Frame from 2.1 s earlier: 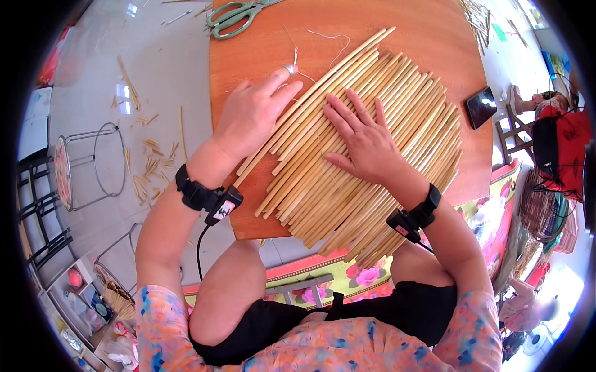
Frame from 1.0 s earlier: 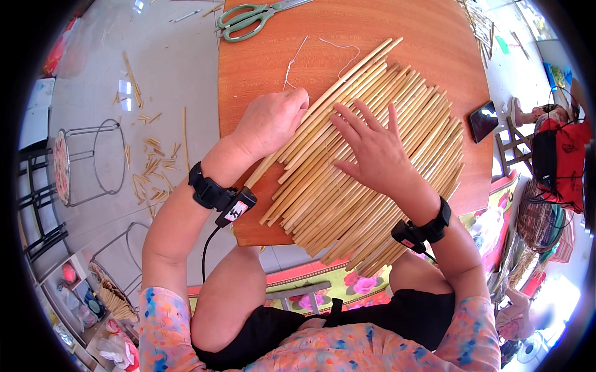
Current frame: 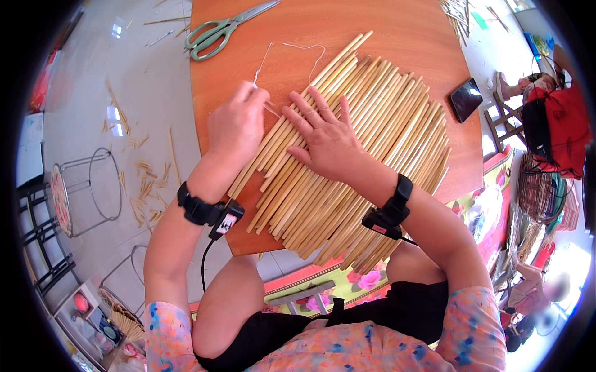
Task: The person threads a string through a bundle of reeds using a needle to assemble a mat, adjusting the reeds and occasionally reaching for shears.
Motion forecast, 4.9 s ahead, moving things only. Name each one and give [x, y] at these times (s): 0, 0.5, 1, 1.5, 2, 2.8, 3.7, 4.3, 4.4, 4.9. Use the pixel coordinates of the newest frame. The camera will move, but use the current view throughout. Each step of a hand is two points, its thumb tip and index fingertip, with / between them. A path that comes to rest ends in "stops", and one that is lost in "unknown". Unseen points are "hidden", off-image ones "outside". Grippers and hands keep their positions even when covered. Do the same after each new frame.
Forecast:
reed mat: [349, 156] [360, 158] [355, 156] [346, 146] [323, 147] [323, 158] [324, 155] [309, 152] stops
white string with needle: [257, 78] [301, 37] stops
left hand: [256, 105]/[263, 92] [300, 192]/[294, 133] [303, 199]/[306, 141] [308, 240]/[340, 204] [267, 209]/[287, 183] [216, 56]/[212, 42] [294, 243]/[322, 205] [250, 186]/[260, 170] [274, 191]/[283, 175] [348, 144]/[359, 135]
right hand: [288, 148]/[287, 107] [297, 140]/[285, 105] [383, 133]/[381, 96] [390, 134]/[393, 102] [381, 163]/[388, 126] [389, 190]/[395, 151] [387, 192]/[393, 152] [365, 224]/[358, 197] [382, 181]/[381, 164] [378, 136]/[385, 122]

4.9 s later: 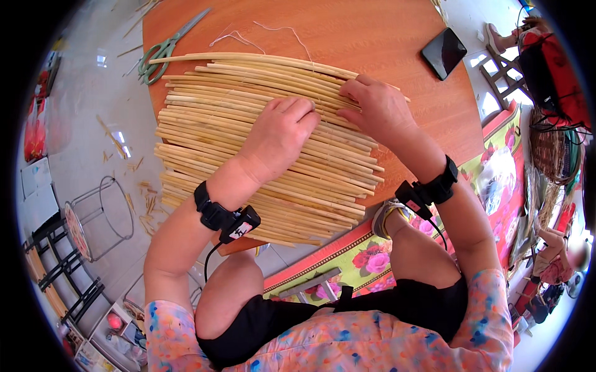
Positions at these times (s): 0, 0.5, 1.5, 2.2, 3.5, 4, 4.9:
left hand: [305, 130]/[315, 117] [307, 129]/[317, 117] [310, 128]/[318, 118] [310, 126]/[321, 113] [313, 127]/[326, 106] [312, 125]/[328, 99] [317, 129]/[327, 97]
right hand: [343, 112]/[348, 96] [333, 110]/[338, 84] [331, 111]/[338, 85] [331, 108]/[338, 84] [333, 104]/[341, 85] [335, 97]/[342, 83] [320, 58]/[327, 60]

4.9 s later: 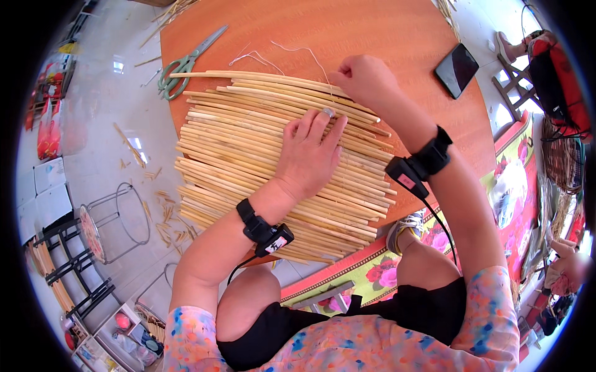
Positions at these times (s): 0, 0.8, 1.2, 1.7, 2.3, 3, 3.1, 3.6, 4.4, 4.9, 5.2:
white string: [308, 50] [314, 50] [314, 51] [318, 56] [325, 58] [323, 62] [323, 62] [322, 62] [320, 58] [325, 51] [329, 54]
left hand: [334, 149]/[344, 118] [336, 149]/[345, 121] [338, 151]/[346, 119] [340, 152]/[346, 120] [337, 153]/[347, 122] [337, 153]/[344, 113] [337, 154]/[344, 114] [337, 153]/[343, 110] [347, 151]/[344, 112] stops
right hand: [336, 78]/[344, 79] [336, 67]/[344, 65] [331, 74]/[339, 78] [335, 64]/[327, 58] [336, 61]/[329, 41] [330, 63]/[321, 38] [330, 65]/[322, 41] [328, 67]/[316, 44] [331, 67]/[319, 48] [336, 60]/[323, 42] [329, 57]/[323, 50]

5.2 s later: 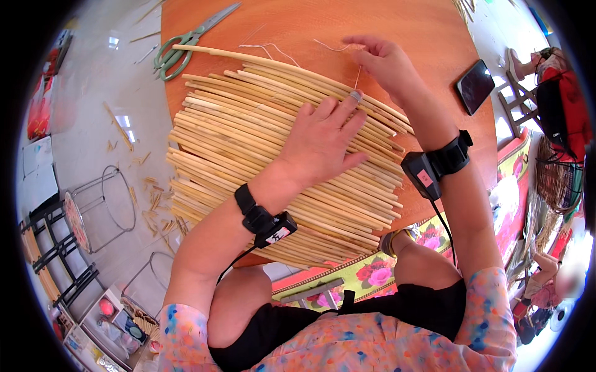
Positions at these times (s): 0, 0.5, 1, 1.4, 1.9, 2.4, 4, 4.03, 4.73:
white string with needle: [271, 47] [271, 47] [271, 49] [274, 50] [284, 50] [289, 49] [296, 50] stops
white string: [352, 50] [300, 36] [301, 37] [303, 38] [311, 41] [322, 51] [351, 24] [350, 24] [349, 88]
left hand: [360, 154]/[359, 113] [358, 156]/[362, 116] [302, 88]/[297, 74] [302, 92]/[302, 82] [336, 114]/[338, 99] [345, 132]/[356, 108] [350, 134]/[357, 109] [347, 132]/[354, 105] [322, 117]/[321, 77]
right hand: [349, 52]/[341, 43] [301, 69]/[305, 65] [300, 63]/[309, 65] [305, 60]/[309, 65] [313, 58]/[315, 63] [317, 58]/[318, 61] [328, 64]/[322, 57] [327, 63]/[322, 57] [328, 50]/[328, 52]

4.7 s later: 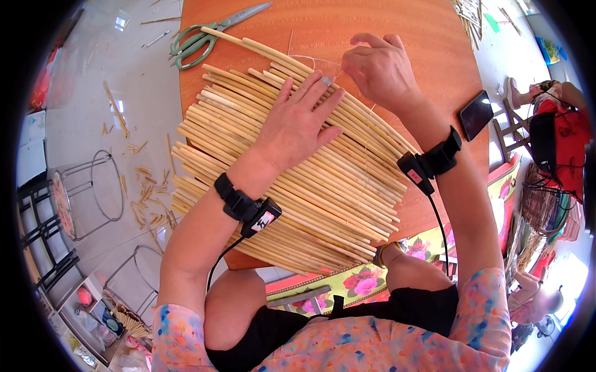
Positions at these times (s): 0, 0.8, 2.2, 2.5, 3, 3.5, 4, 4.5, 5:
reed mat: [289, 166] [291, 168] [291, 181] [291, 176] [308, 151] stops
white string with needle: [313, 60] [313, 60] [313, 60] [313, 60] [313, 60] [313, 60] [350, 77] [383, 97] [405, 96]
white string: [373, 107] [419, 158] stops
left hand: [336, 129]/[342, 91] [331, 157]/[348, 110] [312, 189]/[326, 133] [284, 209]/[286, 161] [291, 159]/[321, 114] [294, 199]/[311, 148] [354, 167]/[375, 118] [354, 162]/[374, 119] [364, 170]/[390, 126]
right hand: [351, 66]/[351, 68] [360, 180]/[363, 131] [367, 191]/[372, 150] [345, 180]/[346, 139] [361, 173]/[379, 133] [349, 177]/[371, 136] [387, 108]/[388, 108] [389, 100]/[388, 94] [425, 93]/[423, 78]

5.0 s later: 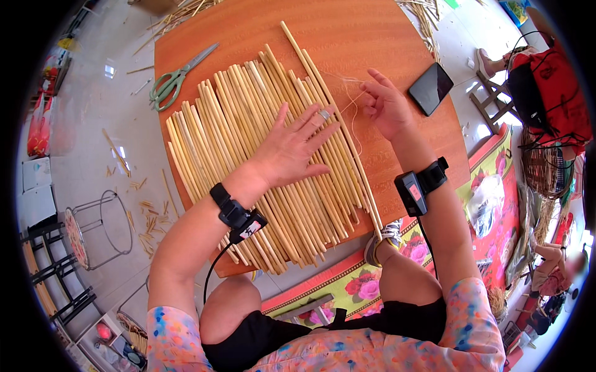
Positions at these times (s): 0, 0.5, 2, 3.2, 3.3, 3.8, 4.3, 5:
reed mat: [265, 163] [264, 162] [266, 161] [264, 165] [263, 167] [265, 166] [269, 174] [273, 175]
white string with needle: [352, 91] [356, 86] [346, 102] [357, 89] stops
left hand: [324, 168]/[337, 122] [312, 161]/[317, 110] [338, 156]/[346, 121] [263, 215]/[259, 170] [266, 214]/[261, 166] [277, 198]/[267, 149] [260, 220]/[251, 175] [275, 201]/[260, 151]
right hand: [367, 82]/[367, 70] [366, 106]/[366, 84] [355, 108]/[355, 103] [307, 172]/[304, 132] [303, 177]/[301, 135] [284, 177]/[278, 133] [295, 190]/[289, 144] [289, 192]/[287, 143]

